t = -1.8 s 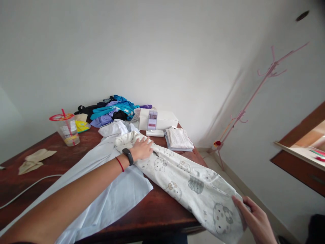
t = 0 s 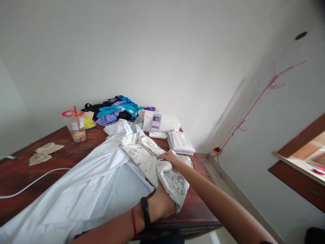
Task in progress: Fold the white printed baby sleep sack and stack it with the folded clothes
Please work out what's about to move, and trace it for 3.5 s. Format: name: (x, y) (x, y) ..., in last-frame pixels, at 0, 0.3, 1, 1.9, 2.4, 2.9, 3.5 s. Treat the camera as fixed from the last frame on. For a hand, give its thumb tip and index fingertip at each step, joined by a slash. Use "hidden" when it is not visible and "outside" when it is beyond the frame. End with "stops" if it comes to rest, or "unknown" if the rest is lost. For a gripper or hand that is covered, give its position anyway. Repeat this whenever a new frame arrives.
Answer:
left hand: (183, 197)/(194, 187) (170, 207)/(175, 198) (168, 176)/(164, 172) (157, 169)/(157, 162) (157, 160)/(157, 161) (161, 156)/(155, 157) (157, 162)/(160, 158)
right hand: (158, 156)/(160, 159) (173, 156)/(172, 154) (187, 160)/(183, 163) (180, 154)/(177, 154) (174, 154)/(174, 159) (176, 155)/(176, 153) (173, 158)/(168, 150)

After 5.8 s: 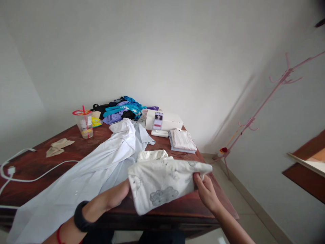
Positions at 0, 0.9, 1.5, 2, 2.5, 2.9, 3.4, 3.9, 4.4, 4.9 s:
white printed baby sleep sack: (164, 180) (169, 191) (171, 200) (168, 178) (165, 178) (165, 178) (163, 181) stops
left hand: (134, 170)/(129, 162) (159, 234)/(164, 202) (159, 240)/(168, 217) (152, 179)/(160, 176) (154, 182)/(145, 164) (155, 182)/(160, 168) (175, 187)/(175, 164) (163, 178)/(159, 162) (159, 177)/(157, 163) (185, 179)/(184, 160)
right hand: (194, 174)/(192, 184) (193, 198)/(190, 195) (187, 206)/(182, 206) (185, 174)/(184, 182) (184, 172)/(183, 179) (182, 171)/(185, 163) (164, 173)/(163, 159) (162, 171)/(162, 159) (161, 171)/(162, 158) (163, 176)/(161, 160)

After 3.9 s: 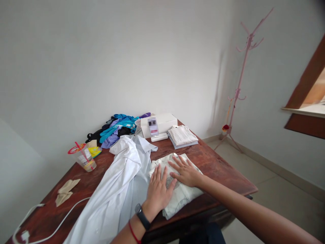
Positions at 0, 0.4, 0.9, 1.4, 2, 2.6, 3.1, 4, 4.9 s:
white printed baby sleep sack: (176, 184) (175, 184) (176, 184) (177, 185) (179, 184) (180, 184) (178, 182) (177, 183) (192, 177)
left hand: (175, 182)/(166, 167) (171, 182)/(165, 168) (194, 175)/(187, 157) (183, 167)/(181, 158) (182, 167)/(182, 160) (182, 168)/(183, 160) (175, 164)/(168, 154) (173, 168)/(170, 164) (171, 153)/(173, 156)
right hand: (173, 175)/(168, 162) (171, 175)/(168, 162) (175, 179)/(168, 164) (176, 174)/(169, 162) (176, 176)/(170, 163) (178, 175)/(171, 168) (179, 169)/(174, 166) (202, 198)/(194, 197) (205, 172)/(197, 168)

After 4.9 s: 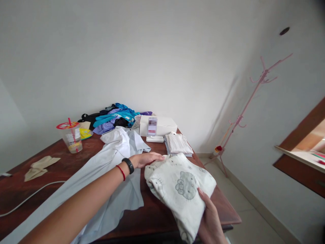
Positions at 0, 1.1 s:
white printed baby sleep sack: (181, 190) (180, 141)
left hand: (166, 159)/(166, 162) (150, 155)/(151, 159)
right hand: (196, 188)/(187, 181) (182, 139)/(180, 137)

